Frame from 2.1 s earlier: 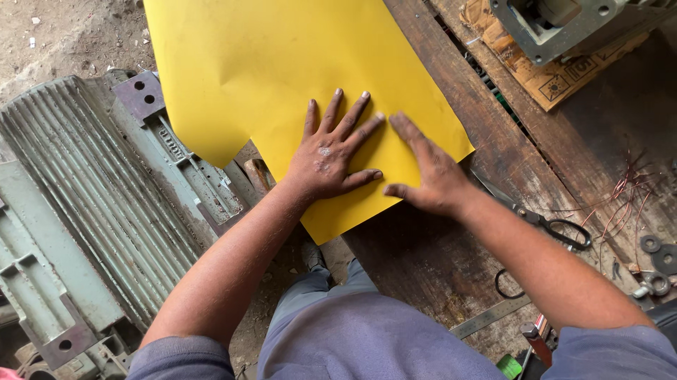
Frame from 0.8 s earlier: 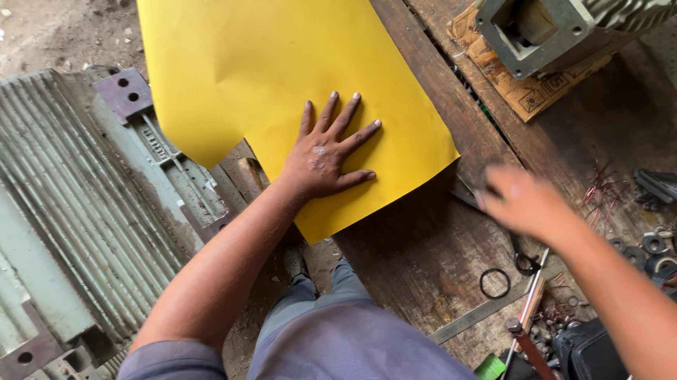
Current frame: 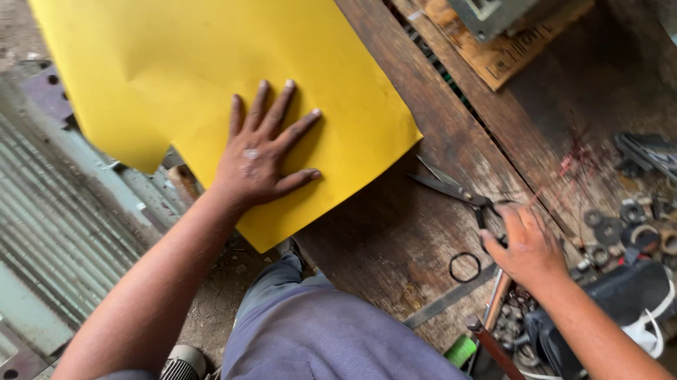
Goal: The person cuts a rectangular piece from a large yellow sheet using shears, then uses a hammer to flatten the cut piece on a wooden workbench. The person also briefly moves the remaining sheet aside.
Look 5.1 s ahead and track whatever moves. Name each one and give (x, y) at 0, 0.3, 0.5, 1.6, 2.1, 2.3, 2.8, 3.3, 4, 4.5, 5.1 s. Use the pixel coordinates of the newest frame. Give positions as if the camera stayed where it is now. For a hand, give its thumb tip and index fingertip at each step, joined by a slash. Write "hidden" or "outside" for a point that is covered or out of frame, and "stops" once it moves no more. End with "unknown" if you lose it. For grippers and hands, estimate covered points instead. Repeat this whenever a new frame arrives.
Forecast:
large yellow sheet: (227, 90) (227, 90) (227, 90) (227, 90) (227, 90) (227, 90) (227, 90) (227, 90) (227, 90) (248, 109) (244, 99)
black metal shears: (473, 197) (473, 197) (473, 197) (401, 203) (398, 195) (407, 193) (400, 192) (403, 192) (402, 190) (405, 189) (400, 174)
left hand: (320, 173)/(316, 111) (318, 175)/(315, 113) (319, 174)/(316, 113) (321, 171)/(316, 106) (319, 170)/(315, 107) (319, 170)/(316, 106) (320, 171)/(316, 106) (319, 171)/(314, 106) (319, 171)/(300, 97) stops
right hand: (489, 233)/(502, 206) (494, 241)/(504, 209) (491, 243)/(503, 208) (418, 238)/(413, 232) (415, 245)/(413, 229) (418, 239)/(417, 228) (415, 243)/(416, 226) (419, 246)/(419, 228) (416, 238)/(420, 226) (417, 239)/(424, 227) (409, 219)/(417, 210)

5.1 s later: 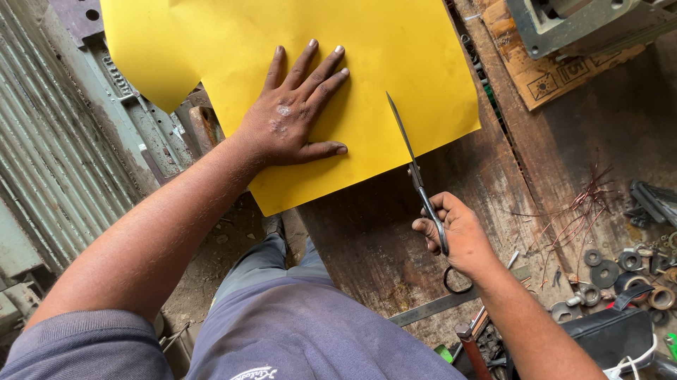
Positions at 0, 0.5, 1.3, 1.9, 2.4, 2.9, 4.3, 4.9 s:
large yellow sheet: (288, 58) (279, 48) (241, 41) (205, 39) (190, 37) (199, 48) (184, 30) (183, 24)
black metal shears: (417, 176) (412, 161) (409, 132) (412, 115) (419, 121) (418, 120) (411, 104) (409, 92)
left hand: (345, 149)/(342, 67) (347, 149)/(343, 66) (349, 150)/(347, 67) (353, 149)/(350, 67) (356, 147)/(352, 65) (356, 148)/(352, 73) stops
right hand: (416, 222)/(425, 215) (412, 198)/(416, 195) (404, 172)/(414, 169) (409, 151)/(417, 153) (429, 162)/(426, 154) (426, 159)/(424, 152) (416, 139)/(418, 135) (415, 126)/(417, 122)

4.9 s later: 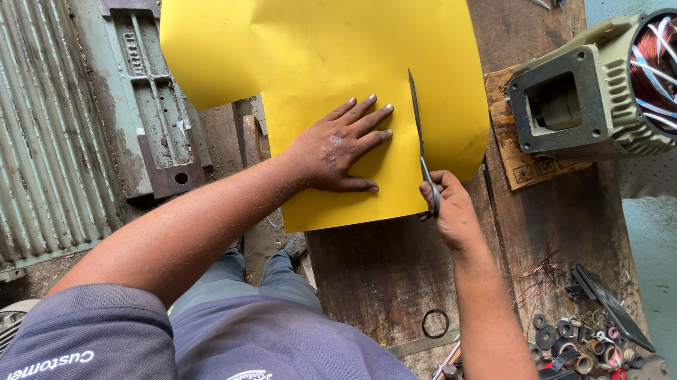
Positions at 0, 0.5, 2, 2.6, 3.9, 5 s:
large yellow sheet: (328, 69) (326, 66) (328, 23) (324, 26) outside outside
black metal shears: (422, 153) (422, 148) (449, 144) (443, 149) (427, 171) (247, 202)
left hand: (376, 191)/(386, 131) (376, 190)/(386, 130) (360, 143)/(387, 120) (362, 87)/(393, 91) (190, 70)/(217, 45) (138, 72)/(192, 35)
right hand: (424, 183)/(421, 179) (423, 176)/(421, 171) (407, 166)/(409, 173) (408, 166)/(408, 178) (377, 191)/(370, 191) (207, 222)/(234, 205)

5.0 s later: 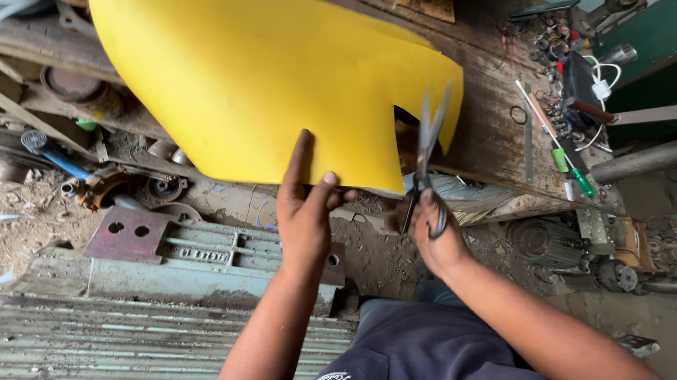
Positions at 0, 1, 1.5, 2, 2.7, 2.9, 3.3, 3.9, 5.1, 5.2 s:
large yellow sheet: (280, 84) (378, 129) (399, 125) (403, 136) (409, 144) (413, 145) (415, 148) (402, 139) (395, 151) (393, 154)
black metal shears: (422, 169) (496, 105) (449, 203) (442, 181) (449, 175) (443, 178) (443, 174) (440, 182) (464, 190) (458, 186)
left hand: (330, 179)/(307, 137) (417, 259)/(388, 231) (427, 251)/(405, 227) (436, 257)/(411, 231) (459, 261)/(422, 235) (457, 270)/(437, 238) (449, 268)/(437, 234) (433, 237)/(441, 202) (465, 252)/(469, 215) (466, 252)/(469, 215)
right hand: (433, 193)/(407, 190) (464, 118)/(473, 118) (470, 220)/(443, 213) (460, 203)/(437, 207) (462, 198)/(444, 200) (452, 211)/(439, 201) (449, 208)/(436, 200) (456, 200)/(435, 203) (488, 213)/(460, 209) (483, 209)/(456, 205)

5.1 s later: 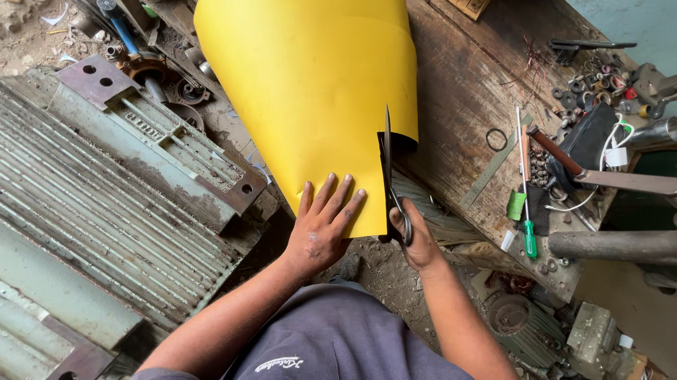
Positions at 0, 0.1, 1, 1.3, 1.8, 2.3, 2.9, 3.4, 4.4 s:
large yellow sheet: (312, 90) (310, 92) (312, 92) (310, 92) (310, 92) (307, 90) (307, 87) (306, 84) (299, 82)
black metal shears: (388, 177) (384, 171) (385, 165) (382, 164) (376, 163) (376, 146) (387, 139) (382, 142) (360, 111)
left hand: (350, 231)/(361, 190) (351, 233)/(361, 191) (348, 237)/(358, 191) (347, 238)/(358, 194) (346, 239)/(358, 196) (344, 239)/(356, 196) (343, 236)/(356, 195) (338, 237)/(353, 197) (333, 232)/(347, 194)
right hand: (394, 208)/(381, 199) (391, 200)/(378, 192) (382, 191)/(373, 192) (378, 192)/(373, 194) (373, 196)/(374, 196) (372, 176)/(368, 180) (369, 165)/(365, 168) (361, 171)/(366, 174) (353, 144)/(356, 148)

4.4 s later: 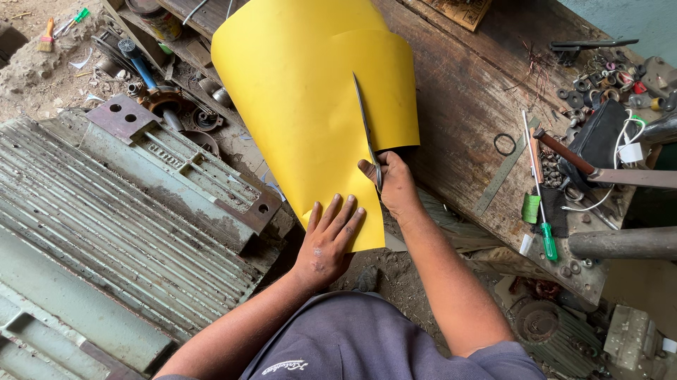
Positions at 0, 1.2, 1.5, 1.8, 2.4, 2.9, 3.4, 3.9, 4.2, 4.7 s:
large yellow sheet: (309, 106) (301, 104) (298, 107) (298, 106) (298, 108) (299, 109) (300, 115) (15, 268) (10, 301) (133, 262)
black metal shears: (368, 137) (357, 104) (356, 104) (354, 95) (358, 89) (459, 136) (458, 169) stops
small rectangular yellow piece: hidden hidden hidden hidden (389, 88) (389, 88) (380, 88) (438, 57) (441, 94) (441, 94)
left hand: (350, 246)/(361, 208) (358, 252)/(366, 212) (356, 250)/(366, 212) (358, 250)/(367, 212) (359, 249)/(367, 211) (349, 246)/(360, 207) (299, 212)/(306, 181) outside outside outside
right hand: (363, 160)/(367, 163) (352, 122)/(359, 138) (351, 124)/(357, 134) (350, 114)/(357, 129) (351, 110)/(358, 120) (438, 160)/(456, 160) (403, 142)/(404, 104) (433, 117)/(445, 86) (378, 175)/(392, 128) (253, 283)/(244, 242)

